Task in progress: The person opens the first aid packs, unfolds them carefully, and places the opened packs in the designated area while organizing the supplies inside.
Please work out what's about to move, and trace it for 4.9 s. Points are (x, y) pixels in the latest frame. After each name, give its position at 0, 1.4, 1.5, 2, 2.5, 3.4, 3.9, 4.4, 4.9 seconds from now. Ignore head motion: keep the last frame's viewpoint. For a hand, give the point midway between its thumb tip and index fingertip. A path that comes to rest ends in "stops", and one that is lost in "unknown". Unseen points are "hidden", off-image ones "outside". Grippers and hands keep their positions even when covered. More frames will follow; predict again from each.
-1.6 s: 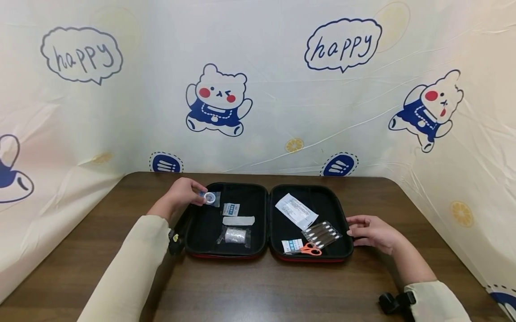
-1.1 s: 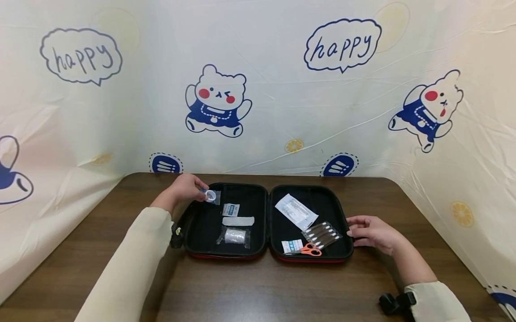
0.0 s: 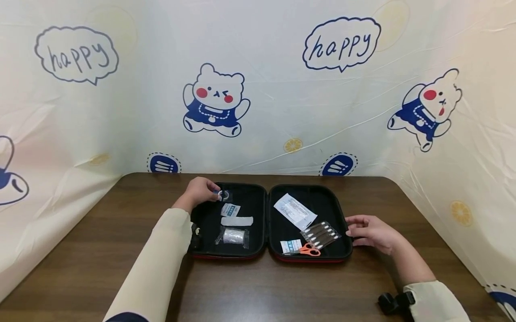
medical tape roll in clear wrapper: (223, 195) (234, 197) stops
left hand: (212, 195) (215, 196) (215, 196) (210, 194) (206, 193) (182, 201) (173, 207) (181, 211) (184, 218)
right hand: (339, 226) (339, 226) (339, 227) (339, 226) (339, 227) (340, 211) (334, 207) (324, 220) (319, 236)

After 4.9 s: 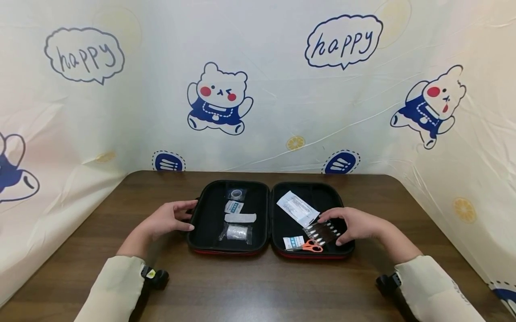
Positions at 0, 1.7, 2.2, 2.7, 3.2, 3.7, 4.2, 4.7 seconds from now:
clear pack of cotton swabs: (323, 233) (325, 226) (339, 216) (336, 198) (330, 192) (328, 193) (325, 191) (325, 190)
right hand: (321, 233) (328, 225) (342, 216) (339, 197) (334, 190) (329, 192) (325, 189) (325, 188)

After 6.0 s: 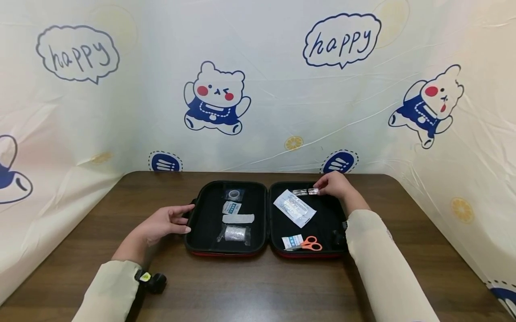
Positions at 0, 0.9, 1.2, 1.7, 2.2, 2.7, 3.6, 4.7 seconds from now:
clear pack of cotton swabs: (306, 191) (295, 191) stops
large white dressing packet: (294, 208) (294, 208) (294, 208) (294, 208) (294, 208) (294, 208) (300, 207) (317, 201)
right hand: (310, 192) (303, 192) (303, 193) (305, 194) (304, 193) (300, 201) (301, 204) (316, 192)

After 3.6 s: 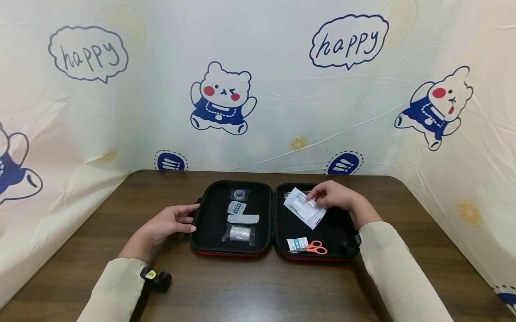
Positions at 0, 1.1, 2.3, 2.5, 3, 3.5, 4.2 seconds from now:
large white dressing packet: (305, 207) (322, 202) (345, 207) (340, 206) (340, 205) (338, 200) (333, 206)
right hand: (305, 204) (321, 192) (340, 198) (335, 198) (334, 196) (332, 192) (329, 199)

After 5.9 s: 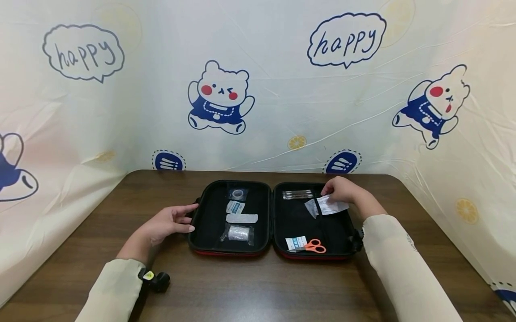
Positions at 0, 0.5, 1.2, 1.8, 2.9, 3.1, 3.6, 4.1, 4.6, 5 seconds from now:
large white dressing packet: (327, 206) (331, 205) (330, 206) (320, 208) (305, 210) (303, 209) (304, 210) (310, 213) (309, 213) (302, 213)
right hand: (319, 200) (329, 203) (331, 207) (321, 207) (309, 203) (308, 203) (310, 204) (318, 205) (316, 206) (311, 205)

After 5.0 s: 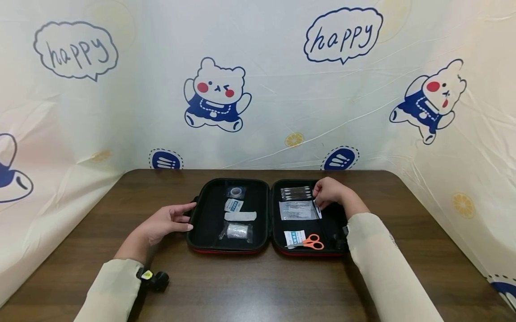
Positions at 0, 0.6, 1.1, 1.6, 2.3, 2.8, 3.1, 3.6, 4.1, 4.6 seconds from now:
small orange-handled scissors: (308, 242) (308, 242) (308, 242) (308, 242) (309, 243) (310, 241) (313, 238) (323, 229) (338, 222) (343, 221)
right hand: (309, 202) (311, 201) (313, 201) (307, 217) (306, 241) (307, 242) (311, 238) (322, 229) (336, 222) (341, 219)

